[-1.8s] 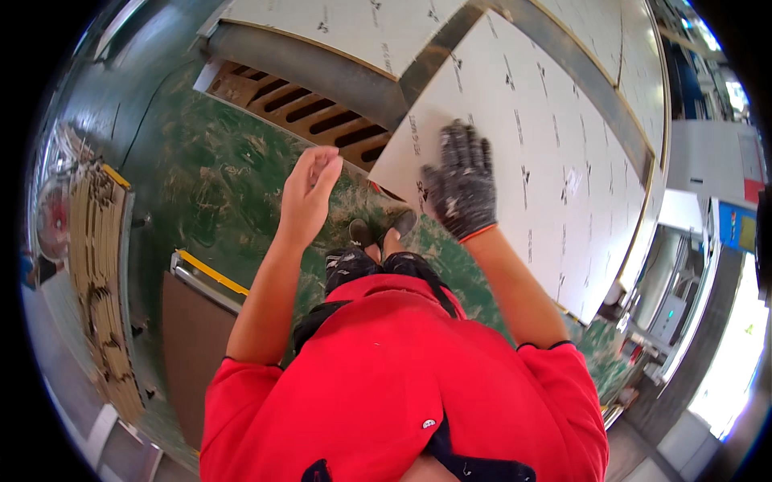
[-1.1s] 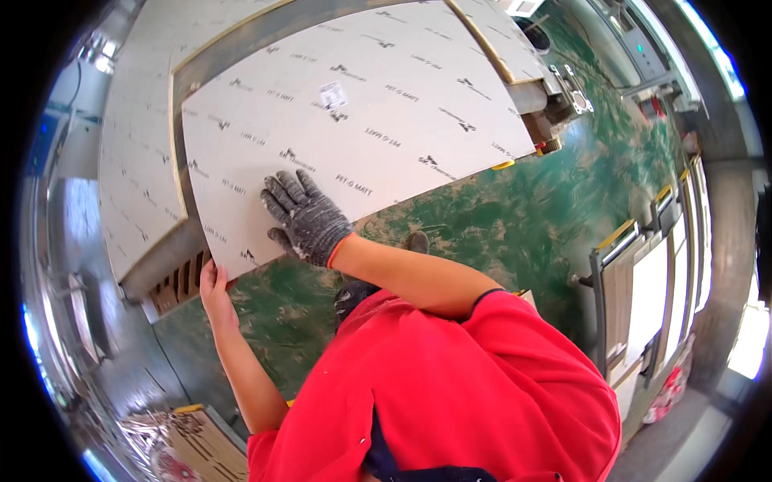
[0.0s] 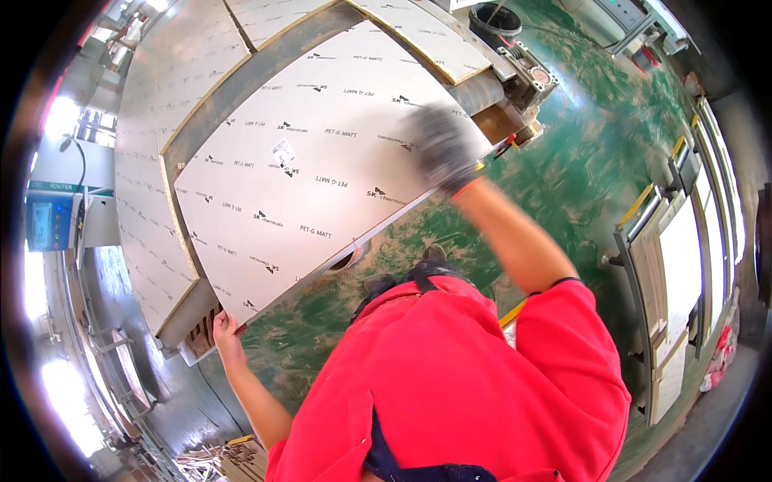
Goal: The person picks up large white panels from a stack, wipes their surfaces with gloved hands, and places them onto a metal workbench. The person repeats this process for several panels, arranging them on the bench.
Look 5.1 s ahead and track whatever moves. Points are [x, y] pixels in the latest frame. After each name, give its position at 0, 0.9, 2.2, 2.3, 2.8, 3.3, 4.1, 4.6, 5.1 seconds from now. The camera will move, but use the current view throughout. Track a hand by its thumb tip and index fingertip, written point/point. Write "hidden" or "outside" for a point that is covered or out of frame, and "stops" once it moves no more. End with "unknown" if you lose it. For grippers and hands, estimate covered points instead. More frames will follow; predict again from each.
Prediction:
short white film-covered panel: [302, 166] [278, 191] [234, 217] [242, 209] [288, 176] [310, 196] [409, 127] [586, 221] [585, 276]
left hand: [230, 314]/[229, 309] [232, 315]/[234, 308] [235, 315]/[243, 306] [230, 311]/[239, 303] [232, 287]/[235, 284] [226, 310]/[236, 307] [186, 187]/[198, 174] [552, 71]/[538, 80] [612, 172]/[593, 167]
right hand: [426, 145]/[430, 119] [225, 324]/[213, 307] [260, 342]/[237, 333] [243, 306]/[225, 292] [419, 110]/[435, 104] [469, 141]/[468, 150] [573, 236]/[580, 228] [566, 348]/[559, 344] [529, 383]/[517, 379]

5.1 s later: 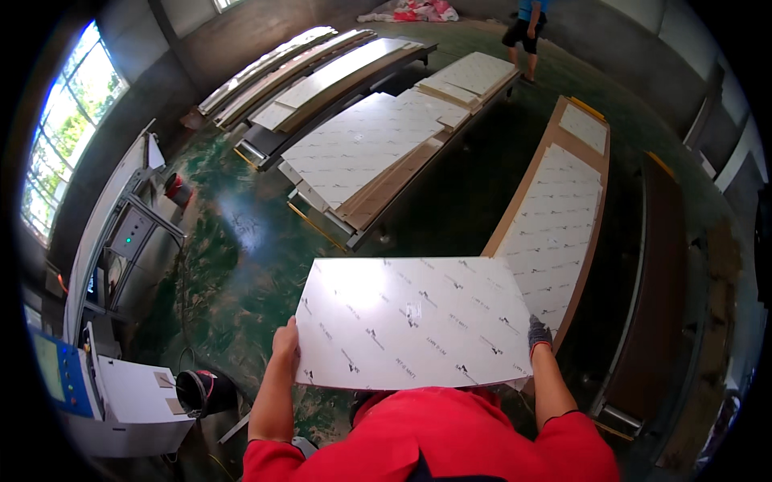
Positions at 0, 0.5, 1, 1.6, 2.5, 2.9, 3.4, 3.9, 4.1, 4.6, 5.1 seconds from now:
short white film-covered panel: [414, 319] [414, 293] [410, 285] [402, 234] [387, 235] [378, 258] [378, 258] hidden hidden hidden hidden
left hand: [297, 311]/[301, 328] [295, 276]/[303, 290] [308, 294]/[323, 298] [338, 297]/[346, 291] [381, 322]/[368, 325] [396, 391]/[398, 391] [428, 448]/[431, 444] [452, 468]/[454, 464] [468, 458]/[469, 453] [509, 476]/[508, 473] outside
right hand: [538, 315]/[536, 321] [545, 316]/[547, 309] [548, 277]/[541, 271] [485, 180]/[486, 179] [476, 212]/[483, 203] [419, 300]/[418, 296] [356, 379]/[354, 377] [360, 443]/[358, 442] [378, 481]/[377, 477] outside outside

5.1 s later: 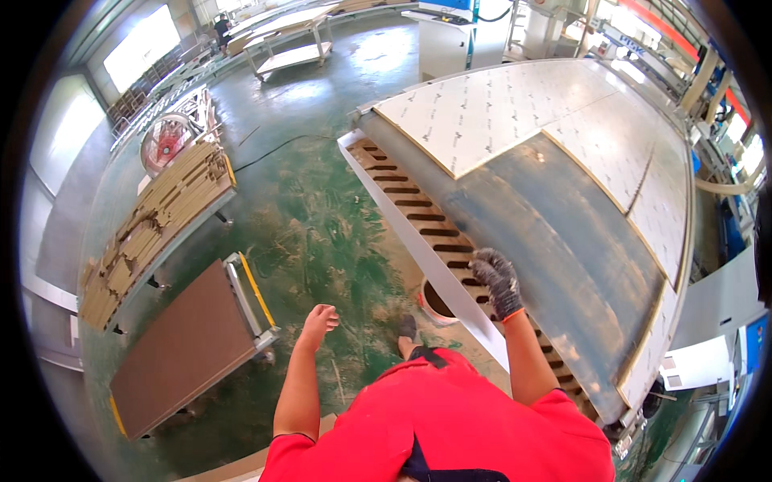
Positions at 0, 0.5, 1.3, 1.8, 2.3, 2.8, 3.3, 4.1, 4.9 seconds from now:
long white film-covered panel: [513, 99] [514, 99] [523, 89] [517, 86] [524, 77] [514, 71] [514, 81] [501, 86] [514, 79]
left hand: [330, 309]/[332, 311] [330, 157]/[327, 156] [400, 110]/[400, 100] [388, 100]/[389, 95] [388, 88]/[388, 94] [371, 82]/[370, 88] [371, 85]/[373, 86] [288, 107]/[292, 109] [293, 73]/[295, 75]
right hand: [476, 265]/[476, 257] [464, 177]/[481, 169] [460, 182]/[485, 172] [461, 189]/[491, 174] [465, 173]/[487, 168] [455, 169]/[473, 169] [473, 173]/[490, 183] [396, 107]/[424, 103] [393, 82]/[415, 76]

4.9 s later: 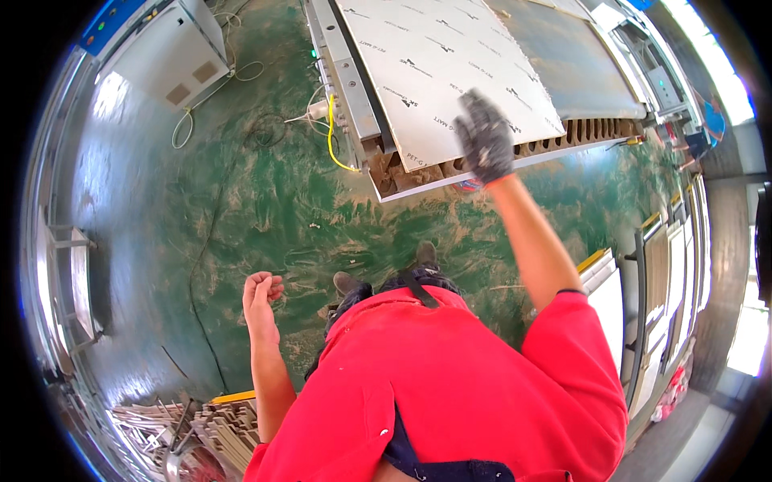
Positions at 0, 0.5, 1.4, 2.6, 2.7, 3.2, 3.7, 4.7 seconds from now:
long white film-covered panel: [434, 42] [434, 42] [434, 42] [434, 42] [434, 42] [434, 42] [434, 42] outside
left hand: [267, 279]/[271, 275] [306, 251]/[311, 249] [341, 248]/[346, 245] [194, 270]/[200, 267] [185, 250]/[191, 248] [162, 178]/[169, 176] [200, 80]/[205, 83] [209, 15]/[212, 18]
right hand: [457, 126]/[466, 99] [378, 148]/[389, 111] [598, 116]/[605, 119] [381, 92]/[403, 76] [383, 78]/[405, 66] [365, 8]/[384, 4] [415, 67]/[436, 62] outside

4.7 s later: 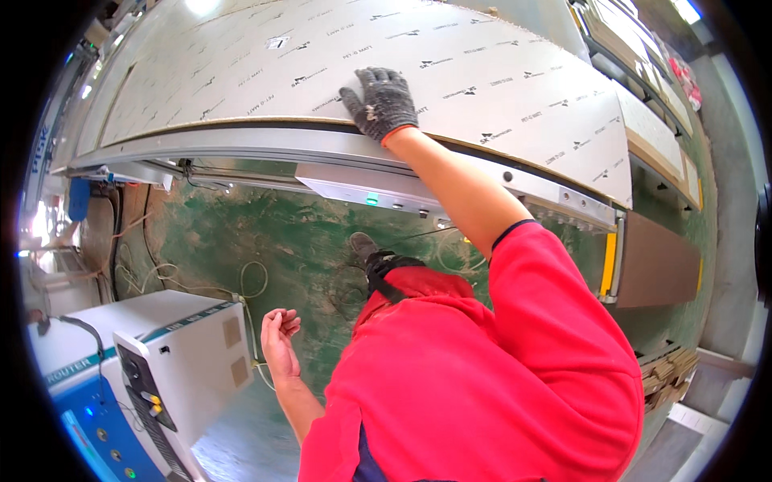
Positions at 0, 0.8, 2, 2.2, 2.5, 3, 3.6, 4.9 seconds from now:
long white film-covered panel: [338, 60] [326, 68] [332, 65] [332, 65] [332, 65] [332, 65] [332, 65] [216, 51]
left hand: [276, 315]/[283, 311] [234, 226]/[242, 225] [382, 142]/[392, 146] [374, 147]/[386, 150] [348, 154]/[360, 157] [209, 219]/[219, 216] [169, 213]/[177, 208] [98, 184]/[103, 181]
right hand: [345, 92]/[360, 72] [491, 105]/[506, 91] [598, 154]/[609, 136] [541, 131]/[551, 109] [459, 112]/[463, 85] [276, 89]/[277, 69] [185, 107]/[188, 91] [114, 130]/[117, 120]

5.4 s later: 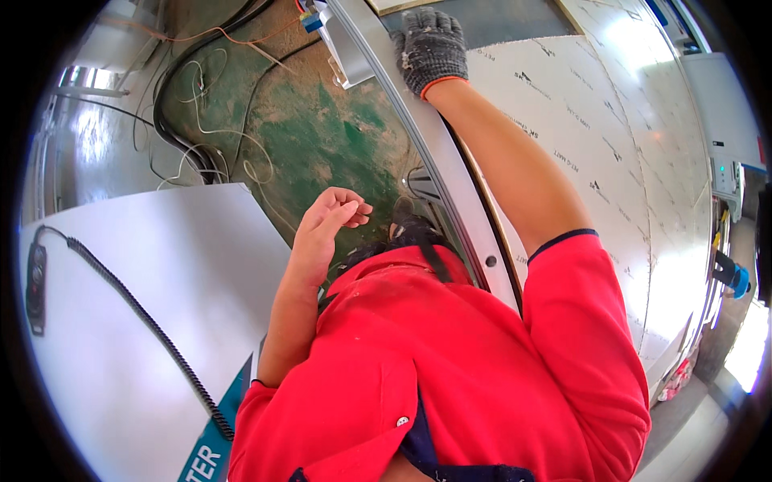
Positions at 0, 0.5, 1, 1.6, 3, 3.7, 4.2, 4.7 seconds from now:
long white film-covered panel: [597, 223] [588, 272] stops
left hand: [348, 204]/[361, 204] [357, 109]/[370, 114] [390, 50]/[401, 60] [392, 38]/[401, 49] [363, 55]/[373, 65] [371, 71]/[382, 78] [351, 69]/[363, 75] [324, 71]/[336, 76]
right hand: [395, 34]/[410, 13] [516, 199]/[543, 182] [476, 96]/[515, 99] [562, 263]/[578, 280] [550, 58]/[573, 50] [544, 44]/[558, 30] [496, 60]/[514, 39] [503, 62]/[520, 39]

